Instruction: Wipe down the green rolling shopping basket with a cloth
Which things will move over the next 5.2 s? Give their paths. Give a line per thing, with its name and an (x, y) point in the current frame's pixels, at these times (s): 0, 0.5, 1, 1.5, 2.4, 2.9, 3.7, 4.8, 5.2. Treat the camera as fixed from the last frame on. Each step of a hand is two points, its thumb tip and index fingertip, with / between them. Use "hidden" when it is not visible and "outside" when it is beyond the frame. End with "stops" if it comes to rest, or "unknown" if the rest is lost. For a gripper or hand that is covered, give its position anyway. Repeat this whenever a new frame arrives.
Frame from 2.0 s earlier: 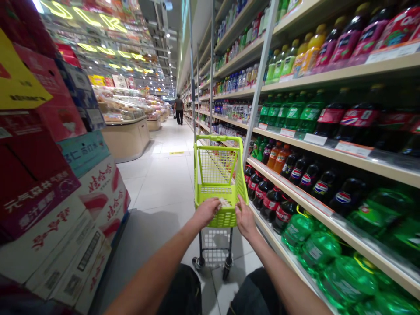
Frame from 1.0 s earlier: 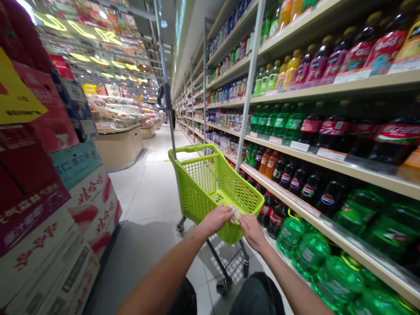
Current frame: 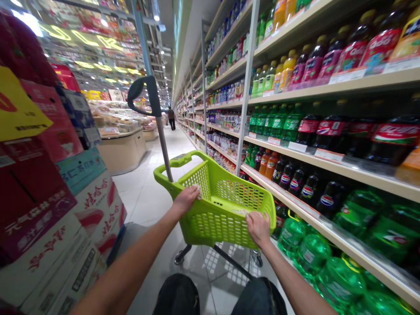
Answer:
green rolling shopping basket: (219, 203) (213, 204) (211, 205) (211, 204) (210, 204) (210, 198) (211, 204) (209, 201) (205, 201)
small white cloth: (198, 191) (187, 186) (182, 188) (185, 190) (188, 191) (198, 205) (225, 212) (257, 223) (257, 211)
left hand: (195, 196)/(200, 193) (187, 197)/(194, 190) (177, 197)/(185, 189) (182, 199)/(189, 191) (184, 201)/(193, 192) (195, 210)/(197, 194) (191, 214)/(196, 199) stops
right hand: (247, 215)/(245, 220) (251, 214)/(247, 213) (252, 216)/(250, 210) (256, 217)/(255, 209) (256, 218)/(256, 209) (195, 211)/(198, 196) (230, 215)/(225, 207) (266, 220)/(264, 211) (247, 216)/(249, 206)

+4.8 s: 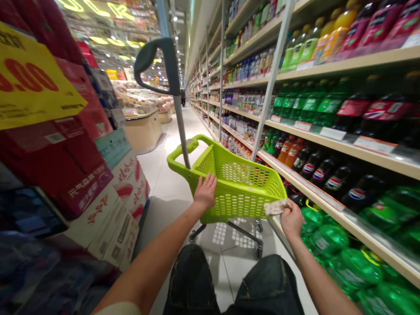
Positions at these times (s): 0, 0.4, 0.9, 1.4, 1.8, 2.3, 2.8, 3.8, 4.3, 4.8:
small white cloth: (275, 207) (276, 197) (271, 197) (267, 202) (282, 201) (264, 192) (227, 181) (231, 185) (253, 194) (262, 194)
left hand: (214, 195)/(217, 179) (212, 194)/(217, 179) (213, 193)/(216, 178) (215, 193)/(217, 178) (216, 194)/(218, 179) (215, 194)/(219, 180) (181, 179)/(185, 164) (207, 187)/(212, 174) (210, 190)/(215, 175) (210, 191)/(214, 177)
right hand: (286, 206)/(283, 197) (264, 201)/(267, 191) (272, 197)/(272, 190) (272, 202)/(270, 190) (282, 203)/(282, 192) (265, 197)/(263, 185) (229, 185)/(228, 175) (241, 192)/(236, 180) (265, 197)/(260, 186) (269, 198)/(263, 188)

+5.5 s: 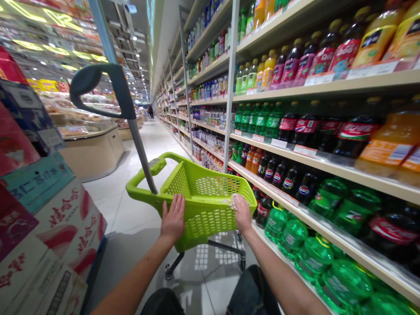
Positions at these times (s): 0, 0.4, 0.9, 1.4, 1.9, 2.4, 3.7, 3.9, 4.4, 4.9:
small white cloth: (234, 202) (241, 202) (216, 203) (210, 205) (228, 207) (239, 206) (195, 208) (218, 201) (208, 201) (216, 201)
right hand: (241, 207)/(235, 198) (244, 206)/(238, 196) (223, 207)/(217, 197) (219, 210)/(212, 201) (233, 210)/(227, 201) (242, 210)/(236, 200) (203, 210)/(194, 201) (221, 205)/(215, 194) (209, 204)/(204, 194) (216, 205)/(211, 196)

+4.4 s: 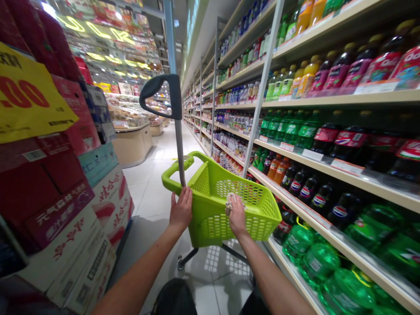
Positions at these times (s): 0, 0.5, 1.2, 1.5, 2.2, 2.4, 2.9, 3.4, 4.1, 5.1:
small white cloth: (229, 203) (237, 205) (246, 213) (251, 212) (274, 216) (245, 210) (231, 210) (211, 207) (202, 198) (194, 193)
left hand: (188, 205)/(192, 191) (191, 204)/(197, 192) (213, 213)/(220, 203) (220, 217)/(227, 207) (213, 215)/(218, 200) (215, 217)/(218, 200) (205, 214)/(210, 197) (191, 208)/(194, 191) (167, 200)/(175, 183) (167, 202)/(176, 184)
right hand: (230, 206)/(226, 196) (237, 209)/(232, 198) (251, 218)/(244, 208) (260, 219)/(252, 207) (274, 220)/(268, 208) (254, 217)/(246, 206) (238, 215)/(231, 204) (218, 210)/(211, 198) (205, 201)/(197, 195) (195, 196)/(188, 188)

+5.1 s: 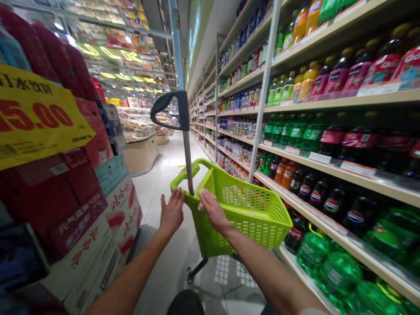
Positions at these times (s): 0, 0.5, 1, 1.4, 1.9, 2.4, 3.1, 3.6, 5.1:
small white cloth: (202, 200) (201, 227) (215, 213) (234, 225) (244, 214) (258, 213) (280, 240) (291, 221) (245, 209)
left hand: (177, 210)/(185, 192) (176, 208)/(187, 191) (187, 211)/(191, 191) (215, 220)/(222, 207) (226, 223)/(233, 211) (239, 226)/(245, 215) (243, 232)/(250, 218) (229, 223)/(234, 208) (204, 215)/(207, 199)
right hand: (204, 203)/(197, 195) (202, 233)/(195, 228) (218, 224)/(211, 218) (238, 234)/(230, 227) (247, 228)/(241, 219) (261, 228)/(254, 220) (283, 246)/(275, 234) (296, 238)/(289, 223) (249, 217)/(242, 203)

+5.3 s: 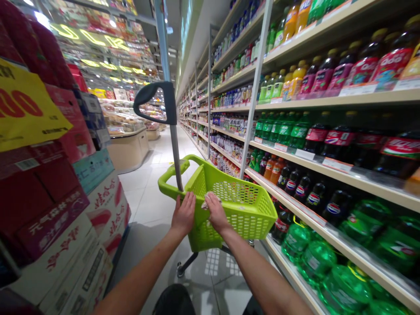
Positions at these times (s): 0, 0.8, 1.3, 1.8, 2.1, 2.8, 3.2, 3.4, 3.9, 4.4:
small white cloth: (206, 203) (237, 204) (229, 203) (245, 205) (264, 209) (238, 207) (246, 206) (229, 207) (224, 204) (197, 196)
left hand: (192, 211)/(195, 196) (194, 212)/(197, 196) (200, 212)/(205, 199) (208, 214)/(213, 202) (208, 215)/(214, 202) (210, 217)/(214, 203) (206, 215)/(211, 201) (200, 214)/(204, 198) (175, 202)/(178, 185) (193, 208)/(195, 193)
right hand: (215, 208)/(207, 198) (240, 208)/(233, 199) (235, 208)/(227, 199) (250, 210)/(243, 201) (263, 213)/(258, 203) (245, 212)/(237, 203) (250, 211)/(243, 200) (233, 212)/(226, 201) (228, 213)/(221, 202) (201, 199)/(198, 187)

